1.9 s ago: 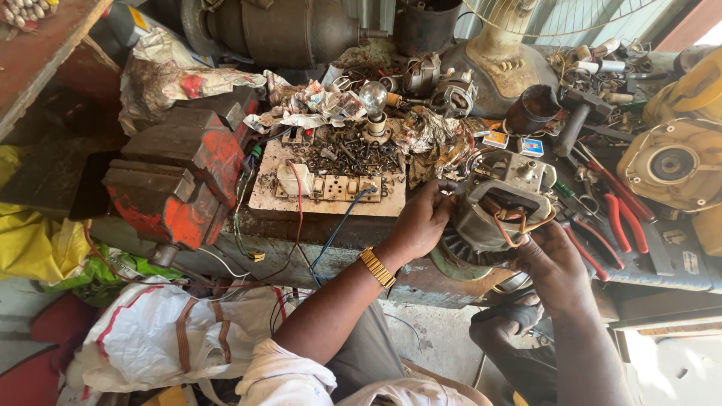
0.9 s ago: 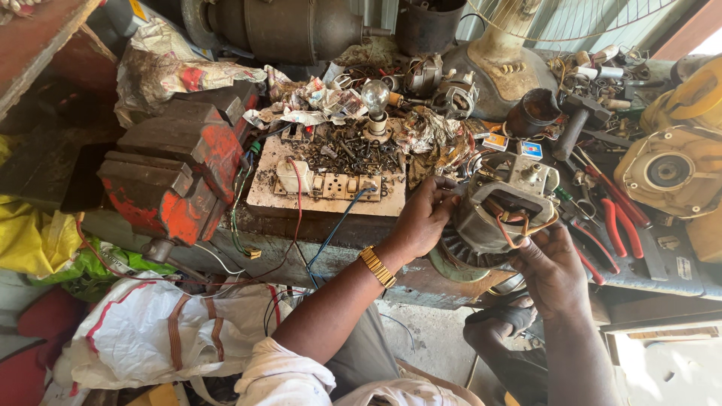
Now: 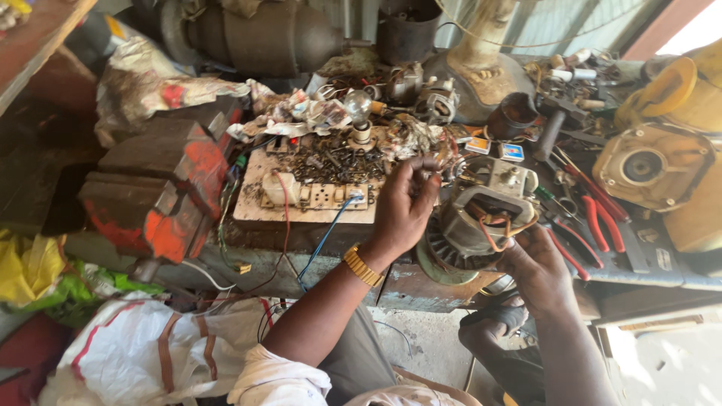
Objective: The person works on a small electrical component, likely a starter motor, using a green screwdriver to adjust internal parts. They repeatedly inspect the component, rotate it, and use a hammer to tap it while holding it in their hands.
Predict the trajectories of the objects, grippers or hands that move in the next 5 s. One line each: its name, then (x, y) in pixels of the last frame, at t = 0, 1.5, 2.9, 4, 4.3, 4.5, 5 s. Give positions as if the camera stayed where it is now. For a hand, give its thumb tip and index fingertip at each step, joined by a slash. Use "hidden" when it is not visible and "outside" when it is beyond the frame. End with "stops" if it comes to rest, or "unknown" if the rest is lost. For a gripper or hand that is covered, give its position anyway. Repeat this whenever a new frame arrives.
green screwdriver: (546, 196) (621, 99) (571, 99) (562, 106) (563, 109) stops
left hand: (438, 181)/(436, 167) (525, 198)/(523, 149) (521, 197)/(510, 159) (520, 198)/(508, 161) (520, 197)/(508, 162) (517, 190)/(506, 167) (517, 185)/(508, 166)
right hand: (510, 241)/(509, 219) (609, 113)/(656, 54) (559, 101)/(614, 30) (576, 66)/(602, 28) (570, 72)/(600, 36) (566, 67)/(591, 34) (563, 86)/(596, 46)

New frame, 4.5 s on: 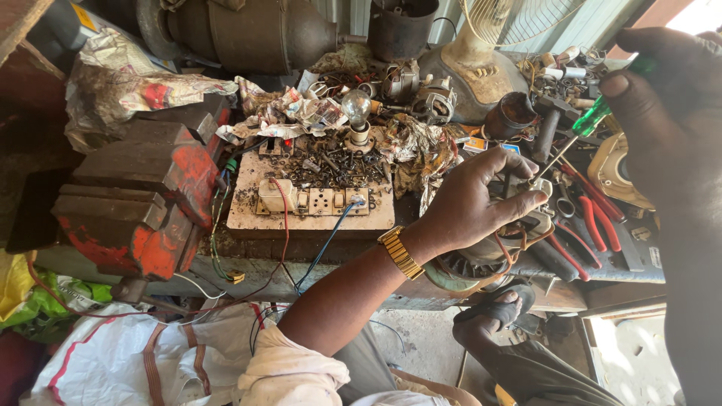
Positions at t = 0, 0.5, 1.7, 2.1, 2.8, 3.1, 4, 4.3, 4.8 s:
small electric motor: (494, 233) (496, 233) (493, 233) (491, 233) (493, 235) (490, 236) (503, 232) (500, 228) (505, 222)
green screwdriver: (590, 118) (590, 121) (585, 121) (585, 125) (585, 127) (582, 128) (554, 190) hidden hidden
left hand: (541, 201)/(527, 176) (540, 195)/(528, 174) (530, 190)/(531, 174) (534, 191)/(527, 175) (534, 193)/(532, 168) (536, 191)/(525, 181) (530, 182)/(533, 175) (529, 202)/(534, 172) (527, 202)/(527, 167)
right hand: (605, 75)/(626, 39) (595, 94)/(629, 52) (601, 87)/(631, 45) (587, 103)/(639, 66) (590, 98)/(640, 61) (590, 105)/(638, 69) (554, 190)/(561, 174) (537, 199)/(540, 195) (543, 196)/(541, 189)

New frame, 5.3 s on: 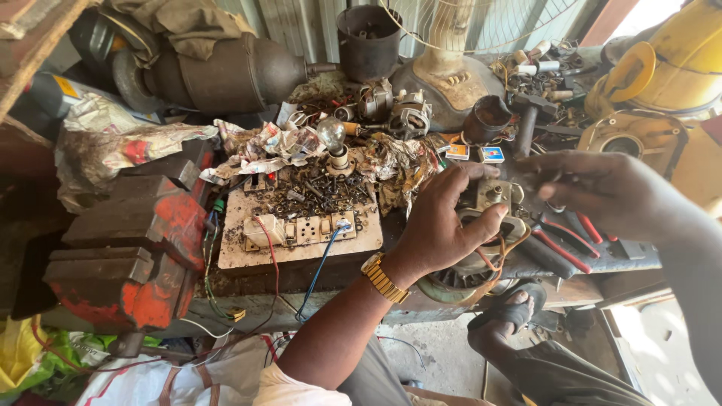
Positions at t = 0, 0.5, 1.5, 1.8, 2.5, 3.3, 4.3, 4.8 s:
small electric motor: (479, 237) (477, 238) (481, 234) (481, 235) (482, 238) (486, 240) (475, 253) (472, 255)
thin metal tool: hidden hidden hidden hidden hidden (546, 191) (521, 214) (514, 219)
left hand: (502, 211)/(493, 175) (510, 218)/(490, 180) (512, 220)/(493, 176) (513, 220)/(492, 171) (516, 228)/(491, 179) (523, 232)/(486, 170) (530, 229)/(482, 174) (520, 229)/(482, 180)
right hand: (550, 194)/(529, 166) (523, 200)/(501, 176) (529, 189)/(500, 175) (531, 189)/(501, 176) (525, 196)/(504, 183) (551, 212)/(554, 185) (535, 234)/(542, 209) (531, 242)/(543, 221)

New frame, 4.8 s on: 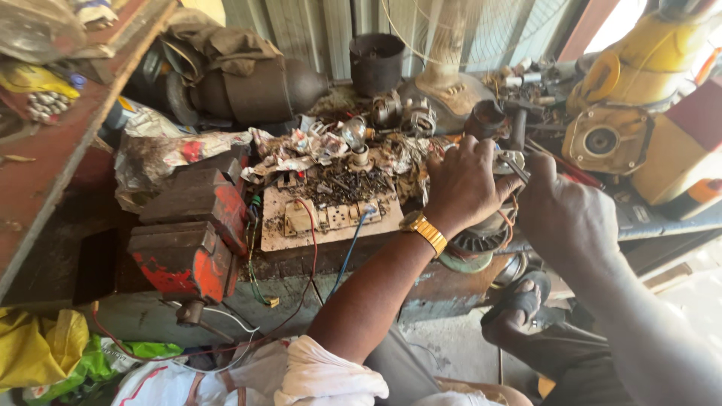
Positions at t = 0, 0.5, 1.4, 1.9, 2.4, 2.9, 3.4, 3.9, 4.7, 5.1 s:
small electric motor: (485, 212) (484, 213) (493, 191) (488, 194) (491, 198) (490, 199) (491, 198) (491, 196) (500, 180) (505, 186)
thin metal tool: (517, 170) (521, 170) hidden hidden hidden hidden hidden hidden (511, 187) (514, 180)
left hand: (522, 181)/(488, 147) (528, 186)/(489, 154) (451, 201)/(430, 181) (455, 223)/(443, 212) (455, 224)/(443, 214) (454, 226)/(442, 215) (453, 226)/(441, 214) (452, 228)/(442, 212) (487, 194)/(458, 156) (538, 188)/(508, 132)
right hand: (533, 185)/(540, 169) (540, 176)/(542, 157) (538, 203)/(544, 192) (514, 207)/(501, 195) (515, 205)/(499, 192) (517, 206)/(501, 193) (516, 205)/(501, 195) (510, 208)/(497, 201) (520, 204)/(523, 186) (540, 190)/(539, 182)

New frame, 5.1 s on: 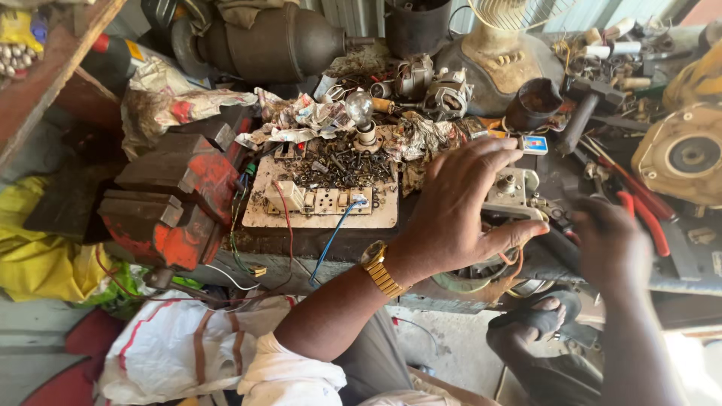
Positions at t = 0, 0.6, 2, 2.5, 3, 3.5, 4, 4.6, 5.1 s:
left hand: (540, 233)/(515, 151) (534, 231)/(517, 169) (539, 233)/(504, 165) (538, 238)/(505, 169) (540, 233)/(504, 167) (538, 232)/(509, 163) (541, 225)/(505, 166) (547, 228)/(511, 166) (526, 226)/(510, 156)
right hand: (578, 214)/(580, 203) (556, 203)/(557, 196) (545, 178)/(548, 163) (549, 188)/(562, 176) (549, 188)/(560, 182) (540, 192)/(549, 181) (540, 187)/(541, 175) (602, 156)/(606, 145) (540, 241)/(547, 210)

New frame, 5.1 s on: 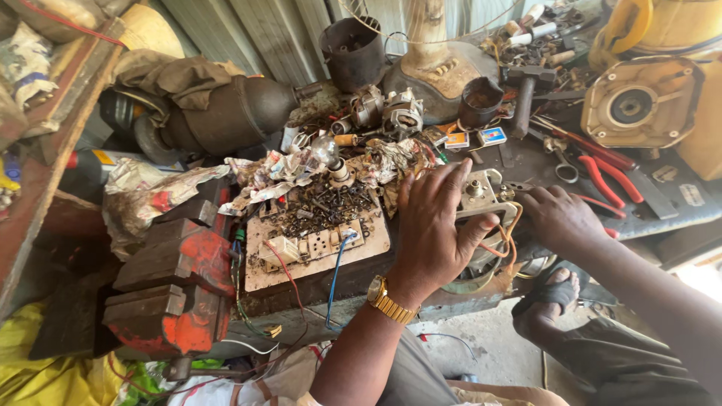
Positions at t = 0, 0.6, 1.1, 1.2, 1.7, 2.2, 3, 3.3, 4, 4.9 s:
small electric motor: (479, 223) (490, 219) (495, 221) (494, 222) (496, 221) (489, 226) (493, 220) (492, 223) (486, 223) (478, 223)
large dark-handled pliers: (541, 220) (572, 161) (559, 180) (557, 183) (565, 170) (499, 177) (530, 121) (525, 147) (478, 90) hidden
left hand: (495, 220)/(463, 160) (489, 254)/(457, 169) (490, 257)/(456, 172) (490, 258)/(455, 172) (488, 256)/(455, 171) (494, 263)/(426, 165) (494, 257)/(437, 171) (494, 258)/(435, 171) (491, 249)/(413, 181) (411, 238)/(398, 200)
right hand: (521, 226)/(518, 195) (598, 209)/(615, 175) (620, 227)/(625, 179) (624, 227)/(627, 177) (585, 210)/(575, 161) (550, 225)/(524, 165) (578, 185)/(560, 127) (595, 179)/(576, 122) (522, 183)/(496, 128) (525, 217)/(523, 186)

